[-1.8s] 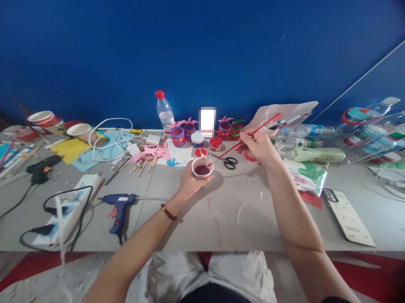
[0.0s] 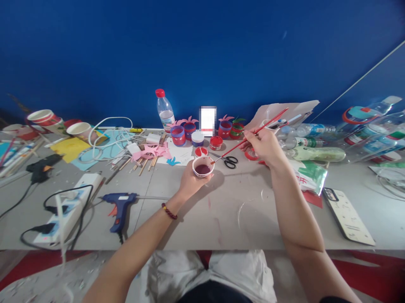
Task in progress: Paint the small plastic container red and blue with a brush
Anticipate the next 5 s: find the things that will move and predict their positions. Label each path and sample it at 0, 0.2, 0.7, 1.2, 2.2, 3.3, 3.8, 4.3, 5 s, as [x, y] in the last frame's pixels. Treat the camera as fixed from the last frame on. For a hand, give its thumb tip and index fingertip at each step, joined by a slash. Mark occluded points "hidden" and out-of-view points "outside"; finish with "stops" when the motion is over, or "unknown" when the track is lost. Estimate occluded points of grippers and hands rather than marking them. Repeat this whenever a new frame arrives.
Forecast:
red paintbrush: [249, 136] [249, 136] [252, 136] [252, 136] [250, 138] [253, 136] [253, 136] [258, 135] [255, 138]
right hand: [239, 129]/[246, 138] [240, 129]/[245, 138] [241, 129]/[248, 138] [243, 128]/[249, 136] [238, 132]/[246, 140] [240, 130]/[248, 139] [241, 130]/[249, 139] [248, 127]/[252, 134] [240, 137]/[246, 146]

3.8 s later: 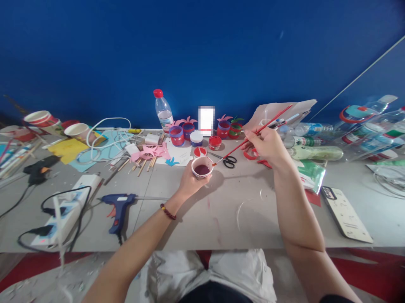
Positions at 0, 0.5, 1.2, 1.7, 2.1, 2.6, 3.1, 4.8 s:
red paintbrush: [252, 136] [257, 134] [253, 138] [254, 138] [255, 138] [256, 137] [256, 138] [207, 156]
right hand: [239, 130]/[248, 138] [247, 127]/[251, 134] [238, 137]/[245, 146] [239, 138]/[246, 146] [242, 138]/[246, 146] [241, 138]/[247, 146] [242, 137]/[247, 145] [201, 179]/[198, 161]

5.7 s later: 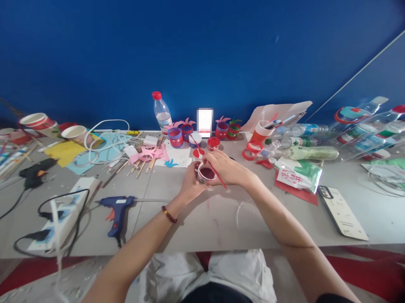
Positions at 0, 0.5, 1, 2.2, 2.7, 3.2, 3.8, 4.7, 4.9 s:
paper cup of rinse water: [207, 173] [226, 150] [231, 141] [228, 140] stops
red paintbrush: [208, 161] [234, 136] [238, 127] [236, 132] [223, 148] [210, 168] [202, 166] [204, 174] [204, 174]
left hand: [214, 185]/[203, 165] [210, 175]/[195, 158] [208, 175]/[196, 158] [208, 176]/[197, 159] [205, 172]/[202, 164] [214, 178]/[211, 179] [211, 176]/[209, 176] [208, 175]/[208, 179] [209, 176]/[208, 180]
right hand: [206, 181]/[204, 168] [222, 157]/[227, 142] [228, 144]/[234, 128] [223, 144]/[231, 132] [221, 157]/[216, 149] [215, 178]/[202, 164] [214, 175]/[204, 165] [193, 157]/[201, 148] [194, 158]/[201, 147]

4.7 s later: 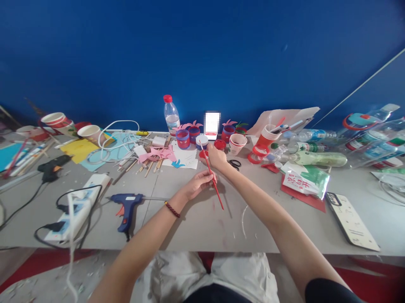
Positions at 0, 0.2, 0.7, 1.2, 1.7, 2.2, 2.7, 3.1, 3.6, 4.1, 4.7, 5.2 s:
red paintbrush: [211, 175] [211, 175] [214, 179] [214, 178] [215, 180] [215, 180] [215, 180] [214, 180] [214, 180] [213, 179] [197, 170] [191, 165]
white lid smeared with red paint: [204, 155] [204, 155] [213, 140] [216, 135] [217, 141] stops
blue paint jar: [202, 146] [202, 146] [202, 146] [202, 146] [202, 146] [202, 146] [202, 146] [201, 146] [203, 149] [201, 151] [208, 157] [204, 159]
white lid of blue paint jar: [202, 140] [202, 140] [202, 140] [202, 140] [202, 140] [202, 140] [202, 139] [201, 140] [203, 143] [200, 146] [208, 152] [207, 154]
left hand: [215, 176]/[214, 181] [216, 177]/[215, 181] [217, 182]/[215, 186] [218, 182]/[216, 186] [219, 184]/[218, 189] [219, 184]/[218, 189] [219, 184]/[217, 188] [218, 184]/[216, 188] [217, 184]/[216, 189] [216, 182]/[215, 187] [197, 163]/[195, 166] [201, 162]/[197, 163]
right hand: [200, 159]/[207, 150] [200, 159]/[207, 149] [208, 144]/[213, 134] [215, 139]/[220, 137] [217, 146]/[221, 138] [217, 148]/[219, 141] [203, 144]/[206, 135] [197, 144]/[200, 137] [197, 146]/[201, 141] [200, 151]/[197, 145] [210, 158]/[202, 150] [212, 160]/[201, 149]

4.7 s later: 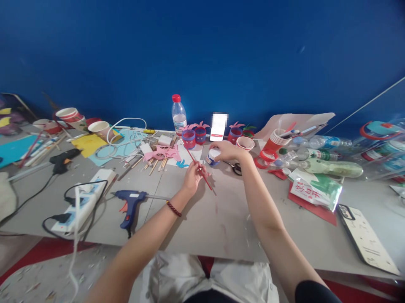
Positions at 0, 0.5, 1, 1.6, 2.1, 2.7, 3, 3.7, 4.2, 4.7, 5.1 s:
red paintbrush: [202, 171] [196, 166] [197, 165] [196, 165] [195, 162] [196, 168] [196, 169] [197, 168] [192, 166] [194, 161] [198, 162]
blue paint jar: [213, 158] [210, 160] [206, 162] [204, 162] [201, 160] [199, 161] [199, 162] [201, 162] [210, 150] [208, 151] [207, 150]
white lid of blue paint jar: [214, 153] [213, 155] [209, 157] [211, 153] [213, 149] hidden hidden hidden hidden [192, 159] [192, 159]
left hand: [202, 164]/[200, 167] [206, 163]/[202, 164] [202, 162]/[203, 164] [200, 160]/[201, 166] [196, 158]/[200, 162] [190, 156]/[204, 165] [188, 155]/[204, 165] [189, 155]/[197, 170] [191, 156]/[197, 158] [196, 158]/[201, 158] [200, 159]/[205, 162]
right hand: [215, 160]/[208, 151] [217, 162]/[207, 150] [215, 164]/[201, 153] [214, 164]/[204, 149] [211, 152]/[213, 137] [195, 162]/[191, 156] [201, 160]/[195, 155] [200, 174]/[201, 163] [207, 157]/[211, 147] [205, 155]/[211, 148] [203, 152]/[211, 143]

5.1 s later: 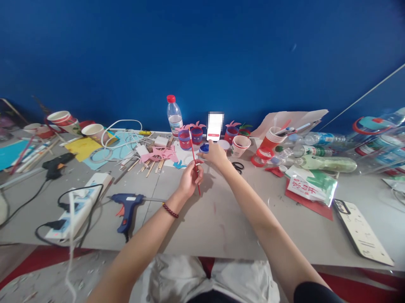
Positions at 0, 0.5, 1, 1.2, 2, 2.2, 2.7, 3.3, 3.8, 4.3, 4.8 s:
red paintbrush: [195, 162] [195, 165] [226, 154] [261, 154] [272, 163] [271, 163] [271, 170] [274, 200] [267, 193] [256, 190] [247, 186]
small clear plastic container with red bands: [260, 157] [260, 157] [260, 157] [261, 157] [262, 157] [262, 157] [258, 164] [237, 194] [235, 193] [229, 183] [229, 182]
left hand: [197, 159]/[202, 163] [196, 161]/[200, 167] [200, 167]/[208, 169] [201, 168]/[209, 169] [203, 168]/[209, 170] [203, 168]/[209, 169] [212, 174]/[209, 164] [229, 214]/[221, 165] [229, 210]/[229, 175] [226, 197]/[219, 170] [226, 197]/[218, 166]
right hand: [200, 152]/[208, 143] [204, 158]/[188, 154] [211, 145]/[210, 143] [246, 143]/[242, 138] [264, 159]/[265, 156] [263, 160]/[265, 157] [260, 165]/[271, 160] [246, 192]/[251, 178] [244, 193]/[249, 179] [240, 193]/[257, 175] [235, 195]/[245, 187]

